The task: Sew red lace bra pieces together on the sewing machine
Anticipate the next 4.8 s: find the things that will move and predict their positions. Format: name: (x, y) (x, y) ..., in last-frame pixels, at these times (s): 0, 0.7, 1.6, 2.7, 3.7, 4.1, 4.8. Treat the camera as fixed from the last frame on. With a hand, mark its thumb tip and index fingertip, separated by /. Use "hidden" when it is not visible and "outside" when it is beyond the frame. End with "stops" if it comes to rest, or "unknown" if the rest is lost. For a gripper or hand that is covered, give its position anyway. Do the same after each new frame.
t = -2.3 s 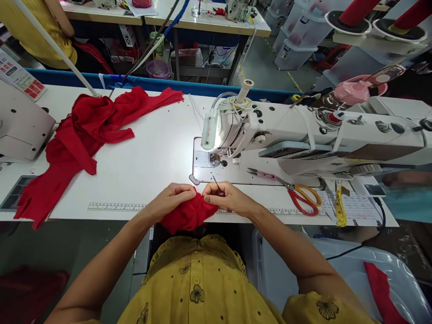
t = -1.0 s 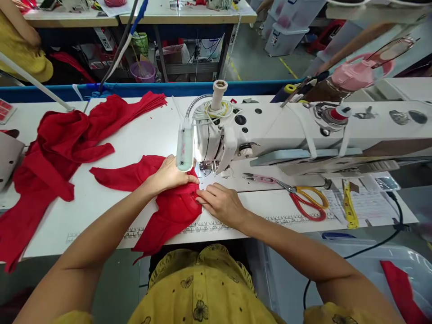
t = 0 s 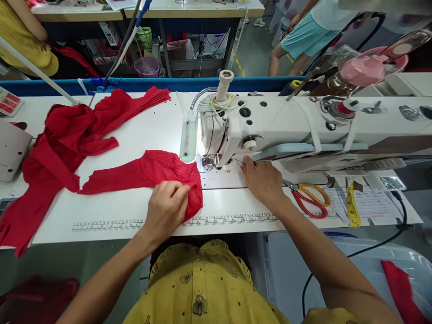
red lace bra piece: (165, 173) (189, 203) (195, 188) (195, 189) (197, 191) stops
awl with mauve handle: (242, 164) (253, 171) stops
left hand: (186, 195)/(190, 192) (135, 201)/(151, 192) (189, 206)/(198, 203) (183, 204)/(190, 196) (178, 208)/(190, 194) stops
right hand: (246, 167)/(248, 162) (239, 209)/(227, 200) (208, 205)/(197, 201) (210, 207)/(197, 197) (215, 214)/(198, 195) stops

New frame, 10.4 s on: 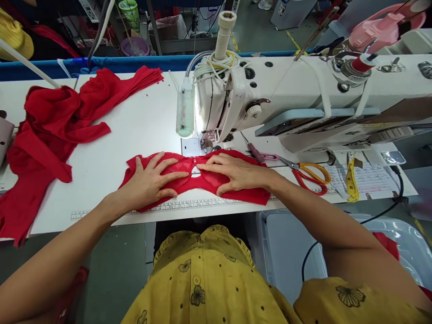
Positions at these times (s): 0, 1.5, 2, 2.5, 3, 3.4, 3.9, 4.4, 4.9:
red lace bra piece: (196, 177) (199, 189) (201, 181) (189, 188) (70, 187) (173, 178) (175, 178) (174, 172) (178, 169)
left hand: (177, 192)/(186, 173) (215, 187)/(211, 184) (205, 182)/(204, 184) (186, 201)/(196, 206) unknown
right hand: (215, 193)/(195, 169) (221, 182)/(223, 188) (216, 189)/(217, 193) (212, 208)/(207, 208) (106, 172)/(118, 175) (200, 174)/(203, 175) (200, 174)/(201, 170) (202, 170)/(201, 166) (205, 161)/(204, 154)

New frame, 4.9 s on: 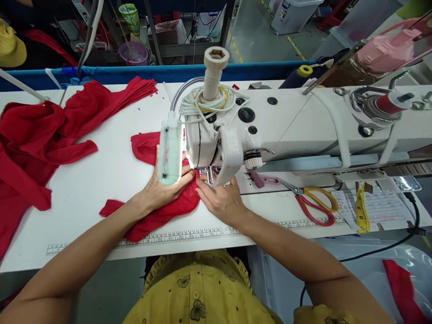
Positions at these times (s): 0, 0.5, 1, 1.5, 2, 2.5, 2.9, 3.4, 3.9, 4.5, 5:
red lace bra piece: (169, 196) (171, 197) (169, 198) (168, 196) (169, 194) (168, 192) (169, 193) (165, 191) (160, 185) (149, 190) hidden
left hand: (185, 180)/(195, 177) (185, 179)/(193, 174) (185, 186)/(197, 180) (183, 183)/(197, 176) (183, 182)/(194, 173) (183, 185)/(195, 178) (186, 183)/(196, 177) (183, 181)/(194, 176) (184, 175)/(195, 171) (184, 206)/(181, 209) unknown
right hand: (199, 188)/(198, 178) (200, 188)/(198, 178) (202, 188)/(198, 179) (205, 186)/(198, 179) (206, 186)/(199, 178) (209, 187)/(204, 187) (210, 184)/(204, 186) (212, 184)/(207, 190) (211, 183)/(207, 187) (208, 189)/(200, 187) unknown

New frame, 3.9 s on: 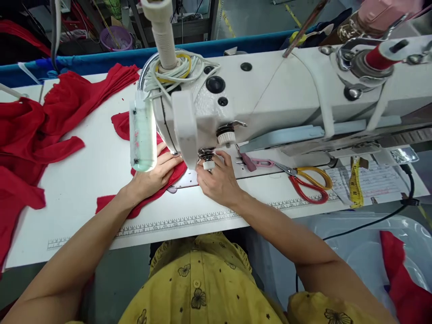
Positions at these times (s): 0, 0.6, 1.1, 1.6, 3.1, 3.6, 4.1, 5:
red lace bra piece: (150, 176) (137, 182) hidden outside (181, 277) (177, 198) (181, 193) (180, 190)
left hand: (173, 165)/(185, 159) (175, 194)/(172, 197) unknown

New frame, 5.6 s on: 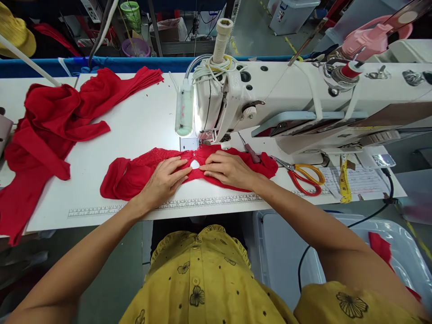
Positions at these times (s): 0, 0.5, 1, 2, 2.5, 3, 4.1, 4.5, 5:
left hand: (185, 177)/(194, 170) (187, 182)/(190, 168) (187, 183)/(189, 169) (184, 186)/(189, 168) stops
right hand: (206, 171)/(201, 170) (208, 180)/(201, 172) (211, 183)/(202, 171) stops

